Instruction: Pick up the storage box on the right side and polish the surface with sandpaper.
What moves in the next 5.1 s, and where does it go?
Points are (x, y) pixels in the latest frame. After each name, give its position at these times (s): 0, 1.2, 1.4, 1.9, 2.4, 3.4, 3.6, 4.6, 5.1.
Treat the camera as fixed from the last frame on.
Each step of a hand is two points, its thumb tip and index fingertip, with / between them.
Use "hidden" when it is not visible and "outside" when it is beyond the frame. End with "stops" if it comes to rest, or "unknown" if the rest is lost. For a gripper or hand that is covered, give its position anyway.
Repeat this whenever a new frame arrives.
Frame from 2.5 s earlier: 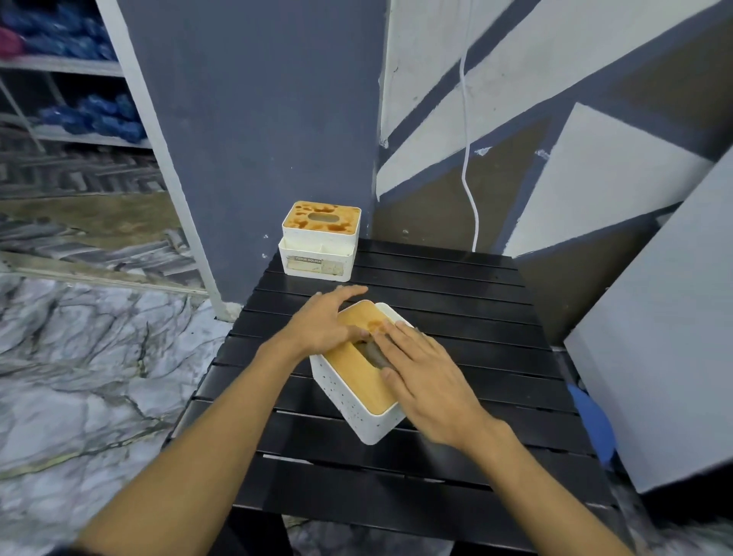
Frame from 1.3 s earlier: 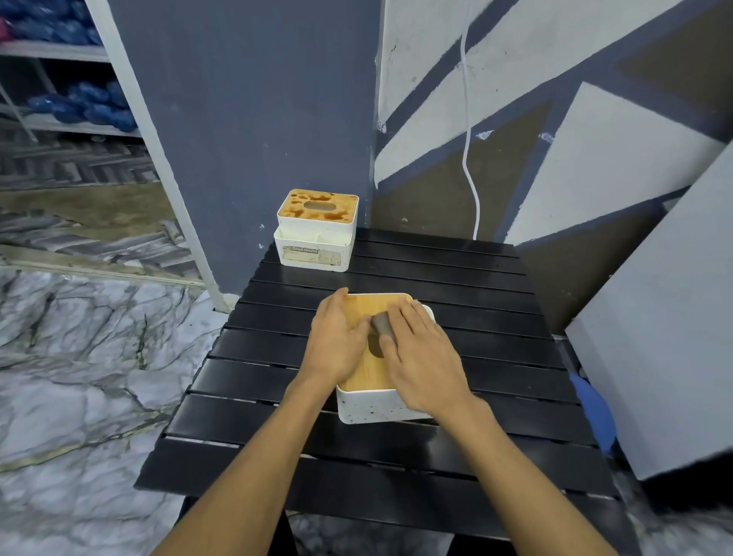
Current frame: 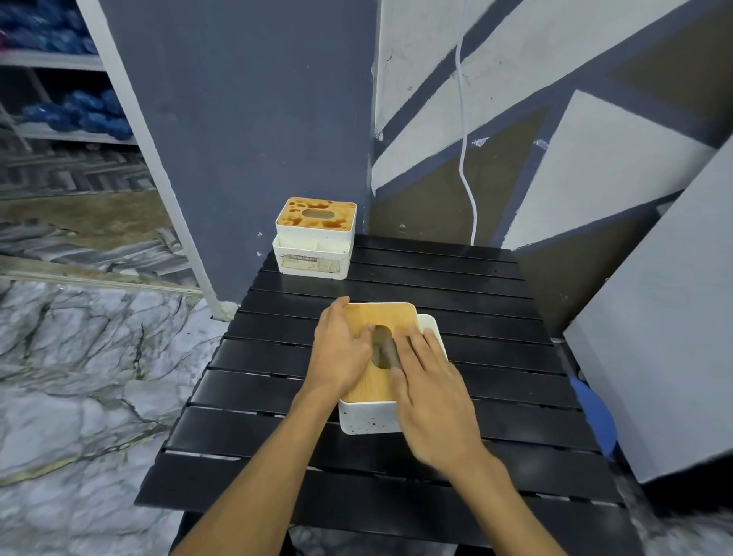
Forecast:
white speckled storage box with plain wooden lid: (385, 367) (388, 373) (389, 373) (389, 373) (388, 374) (395, 375) (402, 378) (396, 349) (376, 361)
gray sandpaper block: (392, 353) (392, 335) (392, 313) (391, 311) (392, 317) (394, 308) (425, 299) (452, 285) (404, 337)
left hand: (371, 321)/(345, 292) (376, 325)/(356, 296) (377, 323)/(354, 295) (377, 324)/(356, 296) (377, 325)/(357, 295) (380, 326)/(358, 296) (387, 323)/(369, 291) (406, 314)/(395, 285) (371, 299)/(357, 278)
right hand: (398, 368)/(393, 327) (397, 341)/(401, 316) (393, 322)/(400, 297) (393, 317)/(399, 292) (394, 322)/(400, 299) (400, 312)/(398, 298) (430, 305)/(424, 292) (453, 287)/(442, 265) (409, 336)/(395, 303)

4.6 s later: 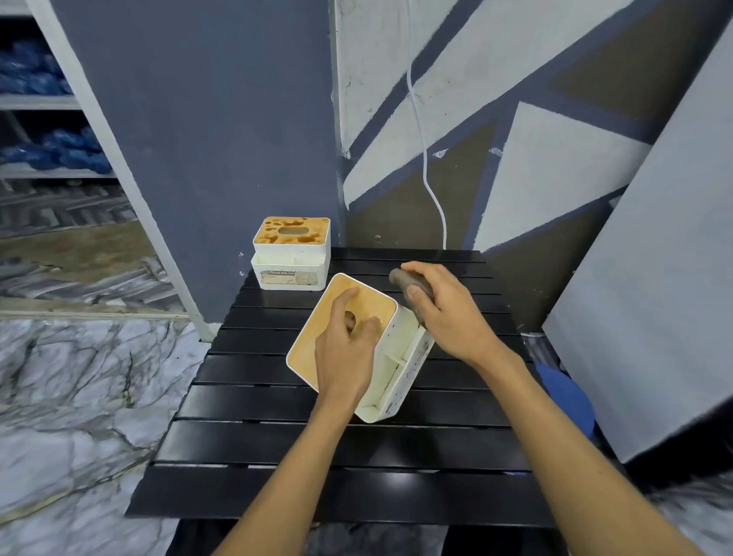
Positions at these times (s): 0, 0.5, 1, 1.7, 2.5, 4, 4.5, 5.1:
white speckled storage box with plain wooden lid: (364, 347) (345, 359) (352, 356) (353, 354) (357, 356) (361, 359) (351, 362) (353, 362)
gray sandpaper block: (410, 284) (367, 334) (376, 352) (359, 339) (349, 339) (370, 342) (365, 347) (351, 347)
left hand: (371, 314)/(360, 289) (336, 303)/(324, 285) (334, 302)/(333, 282) (332, 297)/(337, 280) (340, 295)/(349, 279) (343, 297)/(351, 281) (328, 301)/(342, 290) (333, 294)/(344, 296)
right hand: (410, 285)/(401, 267) (371, 332)/(357, 304) (393, 352)/(364, 322) (365, 343)/(352, 317) (358, 344)/(348, 313) (377, 350)/(366, 321) (367, 358)/(359, 330) (362, 354)/(346, 327)

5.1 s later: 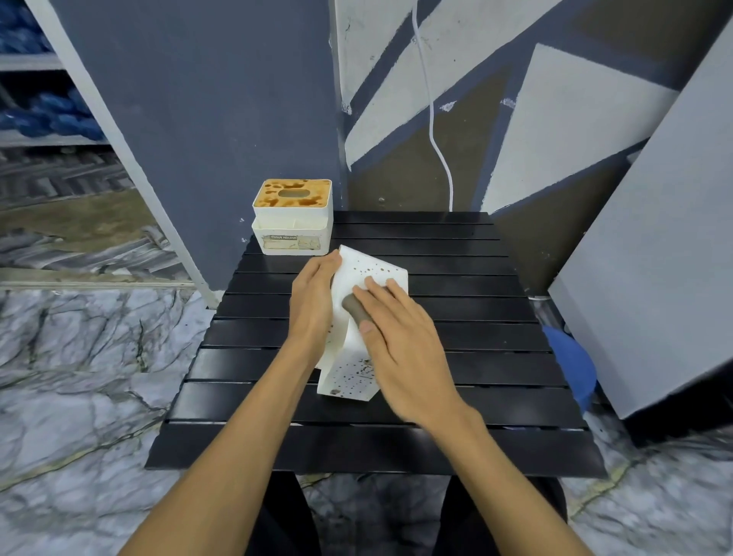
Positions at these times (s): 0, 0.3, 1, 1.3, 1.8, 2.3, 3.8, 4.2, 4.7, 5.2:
white speckled storage box with plain wooden lid: (359, 324) (360, 325) (366, 326) (366, 326) (369, 326) (369, 327) (379, 329) (378, 329) (382, 329) (384, 331)
gray sandpaper block: (356, 308) (368, 309) (383, 294) (371, 282) (377, 284) (369, 294) (359, 284) (364, 293) (383, 278) (387, 257)
left hand: (336, 256)/(348, 258) (340, 256)/(350, 258) (341, 258)/(349, 255) (340, 255)/(353, 261) (345, 257)/(355, 260) (345, 261)/(360, 253) (365, 262)/(375, 253) (357, 258)/(368, 253) (363, 257)/(373, 255) (366, 256)/(375, 252)
right hand: (367, 315)/(351, 289) (379, 318)/(369, 285) (395, 300)/(385, 271) (381, 288)/(370, 262) (389, 291)/(375, 267) (378, 302)/(363, 276) (366, 291)/(359, 256) (373, 300)/(363, 264) (390, 279)/(384, 254) (392, 259)/(385, 241)

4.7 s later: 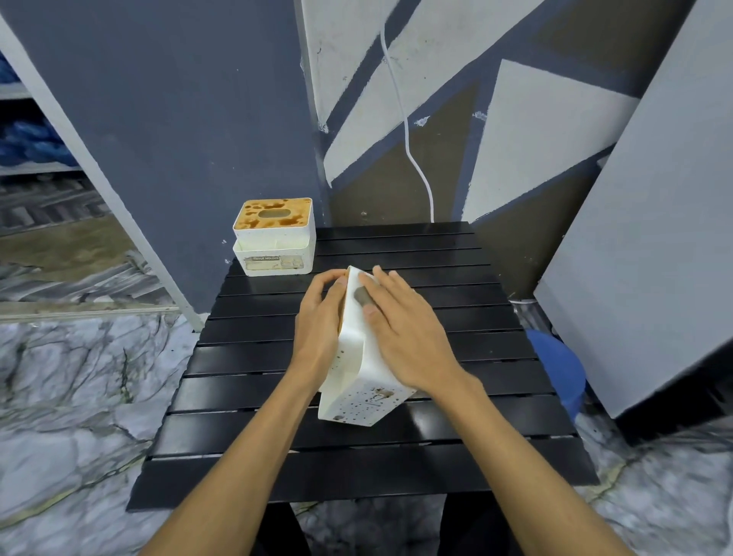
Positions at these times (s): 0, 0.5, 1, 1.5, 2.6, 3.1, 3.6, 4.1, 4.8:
white speckled storage box with plain wooden lid: (365, 349) (367, 350) (367, 349) (367, 350) (367, 350) (368, 351) (367, 349) (363, 352) (350, 354)
gray sandpaper block: (363, 297) (367, 276) (361, 267) (361, 271) (371, 303) (381, 295) (374, 272) (333, 297) (374, 295)
left hand: (342, 277)/(353, 274) (345, 276)/(355, 271) (346, 275)/(357, 269) (347, 275)/(358, 269) (353, 276)/(365, 271) (351, 277)/(361, 273) (339, 279)/(350, 273) (334, 283)/(349, 273) (338, 291)/(345, 307)
right hand: (370, 298)/(363, 272) (372, 278)/(364, 259) (367, 270)/(359, 251) (367, 274)/(358, 254) (376, 310)/(362, 283) (388, 298)/(376, 277) (380, 279)/(374, 258) (341, 302)/(328, 269) (367, 298)/(363, 277)

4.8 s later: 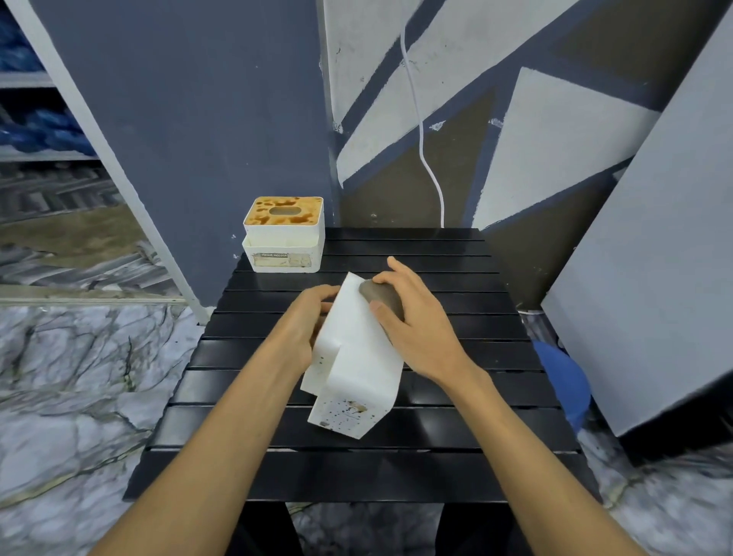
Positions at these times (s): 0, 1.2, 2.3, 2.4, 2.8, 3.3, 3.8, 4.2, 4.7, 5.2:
gray sandpaper block: (381, 297) (352, 372) (349, 352) (327, 376) (349, 359) (342, 351) (356, 330) (347, 340) (344, 322) (359, 312)
left hand: (345, 292)/(351, 308) (305, 307)/(319, 294) (322, 289)/(336, 273) (324, 286)/(338, 275) (326, 287)/(340, 274) (332, 289)/(348, 276) stops
right hand: (375, 300)/(372, 279) (349, 377)/(350, 338) (359, 363)/(351, 323) (341, 387)/(329, 341) (356, 374)/(352, 330) (353, 363)/(347, 320) (365, 343)/(363, 303) (357, 354)/(352, 312) (354, 333)/(346, 296) (367, 323)/(361, 289)

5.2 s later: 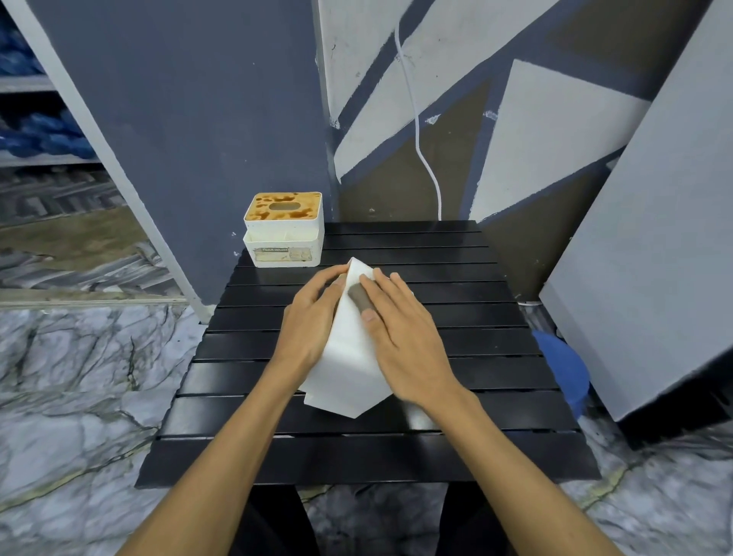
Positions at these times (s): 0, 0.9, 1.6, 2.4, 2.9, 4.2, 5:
white speckled storage box with plain wooden lid: (354, 340) (356, 339) (357, 341) (360, 342) (364, 342) (357, 320) (347, 334)
gray sandpaper block: (361, 298) (374, 296) (380, 310) (368, 272) (379, 270) (373, 293) (377, 320)
left hand: (338, 275)/(354, 262) (340, 275)/(354, 265) (342, 274)/(356, 266) (342, 275)/(356, 264) (344, 275)/(357, 263) (348, 248)/(358, 267) (339, 298)/(334, 275)
right hand: (369, 307)/(363, 276) (381, 305)/(374, 274) (387, 320)/(378, 285) (375, 279)/(369, 253) (385, 276)/(379, 256) (369, 309)/(371, 266) (378, 324)/(372, 293)

